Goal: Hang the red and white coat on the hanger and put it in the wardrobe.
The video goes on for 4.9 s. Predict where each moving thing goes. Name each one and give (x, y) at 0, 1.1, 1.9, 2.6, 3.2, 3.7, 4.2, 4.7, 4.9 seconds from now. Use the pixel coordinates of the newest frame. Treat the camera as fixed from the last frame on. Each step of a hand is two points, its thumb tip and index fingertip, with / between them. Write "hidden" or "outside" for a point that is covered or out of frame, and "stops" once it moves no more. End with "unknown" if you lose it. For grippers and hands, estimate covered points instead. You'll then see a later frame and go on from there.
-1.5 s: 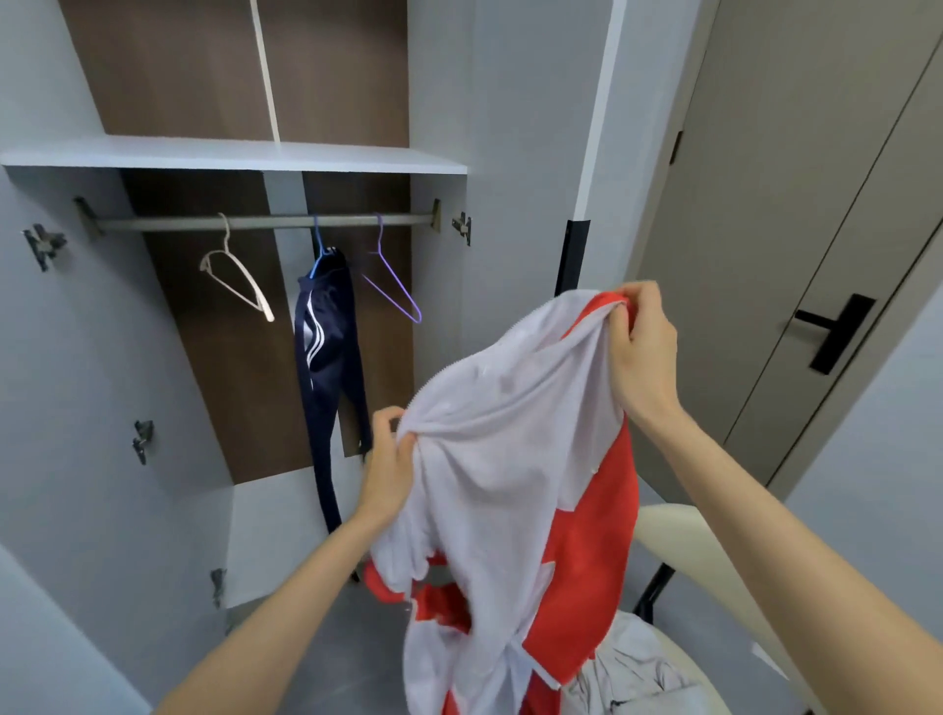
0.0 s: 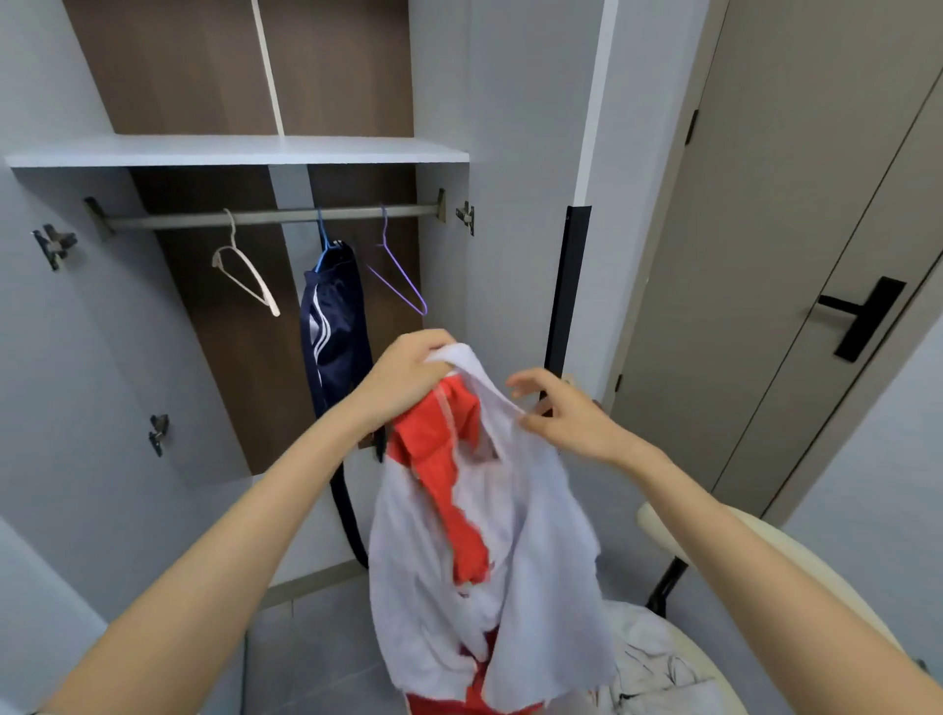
red and white jacket: (479, 531) (493, 506) (498, 501) (454, 521) (439, 508) (410, 533) (437, 505) (420, 517) (403, 518)
left hand: (445, 366)/(456, 368) (385, 366)/(398, 377) (460, 298)/(481, 303) (434, 406)/(409, 320) (422, 324)/(434, 323) (392, 405)/(390, 330) (400, 344)/(416, 343) (321, 392)/(336, 379) (369, 434)/(364, 415)
right hand: (523, 416)/(508, 387) (587, 319)/(570, 314) (500, 350)/(503, 335) (483, 356)/(472, 362) (472, 428)/(489, 454) (444, 371)/(443, 387) (441, 455)/(442, 429) (455, 353)/(449, 358) (412, 335)/(413, 342)

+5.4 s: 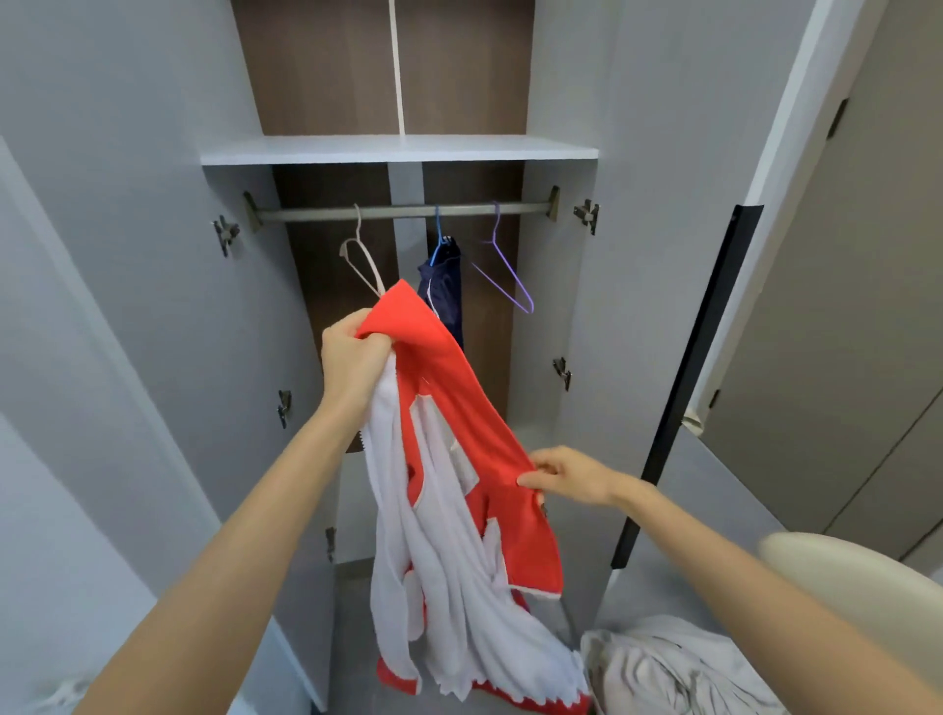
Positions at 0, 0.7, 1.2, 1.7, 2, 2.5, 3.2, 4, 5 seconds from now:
red and white jacket: (449, 501) (416, 424) (381, 369) (316, 322) (310, 318) (332, 331) (365, 420) (393, 449) (397, 468)
pale pink plastic hanger: (362, 262) (362, 262) (362, 262) (365, 263) (370, 258) (388, 263) (465, 340) (438, 474) (495, 384)
left hand: (382, 337)/(385, 348) (334, 308)/(341, 318) (341, 278)/(345, 279) (305, 252)/(308, 255) (298, 250)/(298, 248) (308, 256)/(312, 259) (331, 305)/(332, 311) (371, 344)/(391, 339) (391, 330)/(405, 332)
right hand: (518, 482)/(525, 491) (465, 340)/(478, 352) (414, 288)/(412, 292) (361, 257)/(370, 241) (360, 234)/(362, 227) (391, 235)/(386, 240) (458, 306)/(453, 319) (460, 381)/(458, 393) (492, 329)/(485, 334)

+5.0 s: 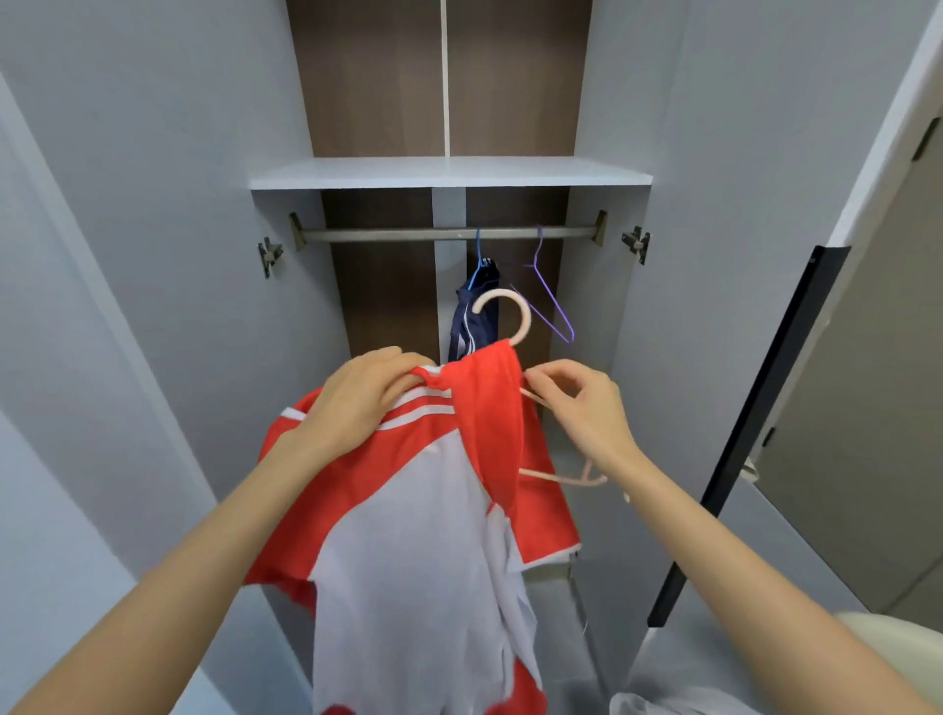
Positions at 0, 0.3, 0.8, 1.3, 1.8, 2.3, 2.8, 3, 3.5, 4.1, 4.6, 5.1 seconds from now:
red and white jacket: (420, 523) (390, 523) (354, 459) (385, 479) (438, 522) (475, 462) (515, 492) (570, 532) outside outside outside outside
pale pink plastic hanger: (530, 435) (518, 407) (457, 364) (447, 351) (479, 425) (441, 258) (574, 254) (651, 285) outside outside outside outside
left hand: (421, 371)/(437, 372) (395, 351)/(414, 352) (337, 331)/(349, 319) (326, 332)/(337, 319) (385, 408)/(397, 403) (395, 355)/(411, 349) (483, 342)/(497, 337) (546, 370)/(560, 368) (834, 638)/(875, 635) outside outside outside
right hand: (530, 375)/(523, 381) (572, 421)/(552, 418) (456, 467)/(464, 436) (518, 420)/(511, 424) (535, 346)/(528, 365) (558, 353)/(561, 322) (597, 361)/(605, 369) (656, 398)/(664, 407) outside outside outside outside

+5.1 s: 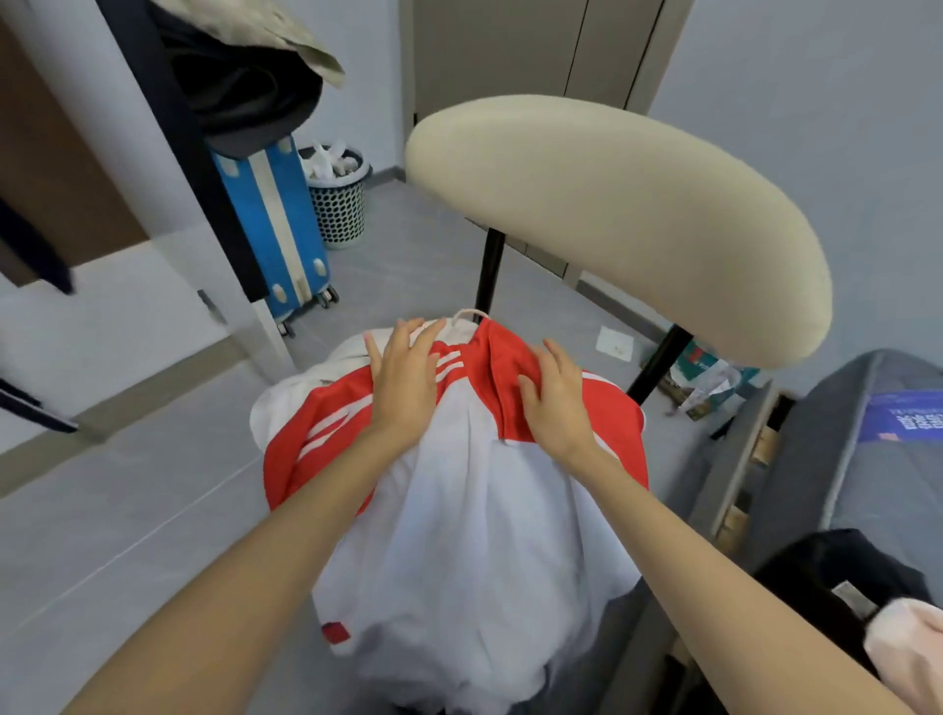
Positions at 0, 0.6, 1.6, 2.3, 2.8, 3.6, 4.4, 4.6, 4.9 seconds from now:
red and white jacket: (464, 494) (478, 554) (468, 576) (457, 569) (464, 595) (477, 529) (469, 553) (484, 538) (483, 561)
left hand: (425, 350)/(437, 316) (481, 640)/(466, 584) (486, 664)/(446, 651) (467, 638)/(447, 650) (441, 627)/(431, 632) (481, 477)/(502, 427) (494, 690)/(474, 619) (488, 685)/(475, 612) (492, 657)/(474, 642)
right hand: (527, 379)/(529, 347) (597, 630)/(595, 591) (593, 613)/(622, 648) (538, 552)/(563, 568) (570, 545)/(594, 563) (550, 429)/(545, 394) (548, 683)/(544, 671) (548, 669)/(554, 651) (595, 669)/(594, 697)

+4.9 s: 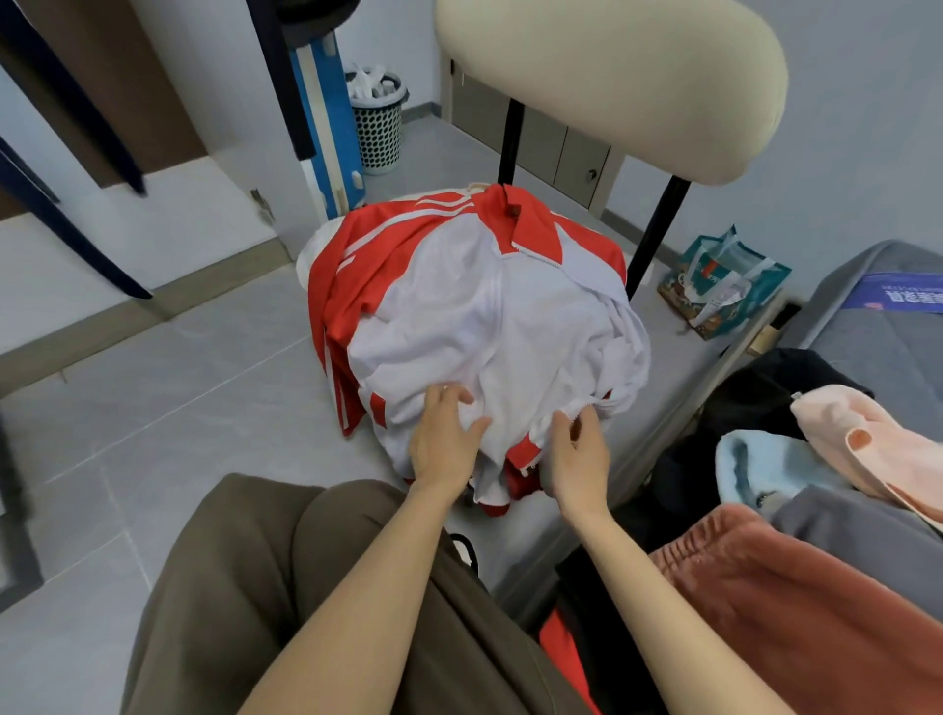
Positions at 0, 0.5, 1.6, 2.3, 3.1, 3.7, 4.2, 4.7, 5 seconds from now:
red and white jacket: (479, 332) (478, 335) (463, 335) (471, 344) (483, 352) (469, 345) stops
left hand: (482, 409)/(469, 400) (478, 280)/(477, 284) (476, 363)/(491, 365) (488, 462)/(465, 411) (515, 259)/(520, 269) (451, 376)/(464, 352) (455, 391)/(496, 444) (488, 392)/(479, 364) (457, 379)/(411, 352)
right hand: (563, 413)/(559, 430) (538, 361)/(526, 358) (548, 292)/(540, 313) (588, 371)/(560, 368) (536, 411)/(584, 428) (550, 338)/(558, 382) (523, 326)/(514, 358) (530, 341)/(516, 358) (619, 291)/(617, 273)

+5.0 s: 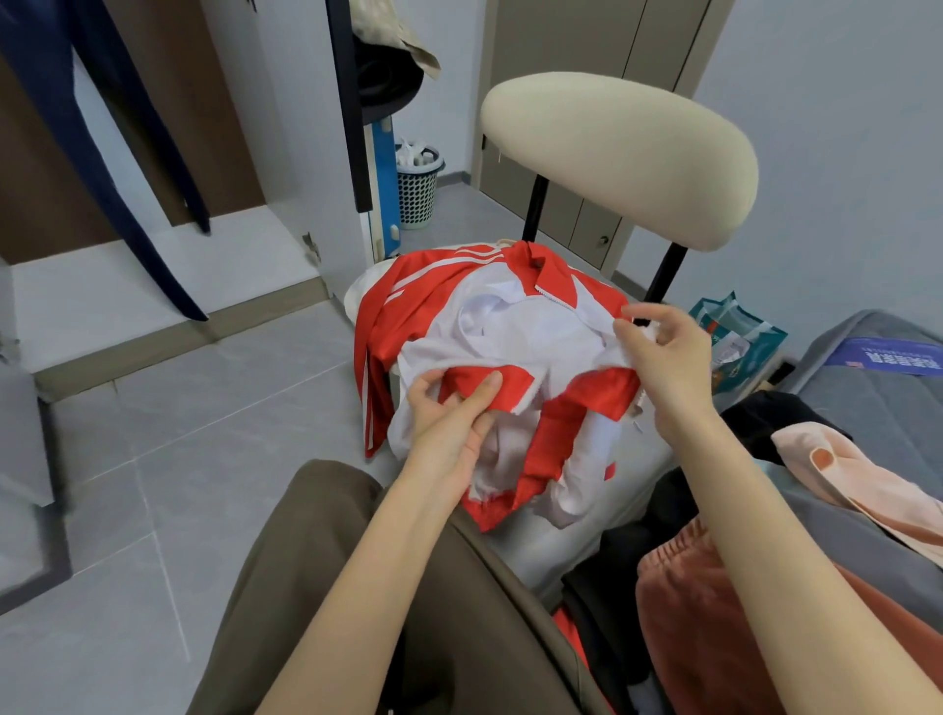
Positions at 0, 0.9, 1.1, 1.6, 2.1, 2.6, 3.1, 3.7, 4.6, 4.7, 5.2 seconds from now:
left hand: (493, 380)/(455, 360) (487, 380)/(491, 398) (466, 384)/(475, 399) (482, 404)/(499, 430) (504, 420)/(506, 439) (493, 423)/(502, 432) (497, 423)/(504, 435) (479, 428)/(484, 407) (506, 445)/(500, 439) (509, 448)/(502, 444) (501, 448)/(493, 445)
right hand: (622, 320)/(621, 307) (523, 355)/(516, 335) (517, 414)/(509, 380) (515, 436)/(502, 423) (524, 457)/(501, 449) (508, 451)/(496, 468) (481, 457)/(501, 448) (521, 456)/(525, 443) (517, 452)/(529, 447) (521, 450)/(538, 447) (494, 470)/(535, 455)

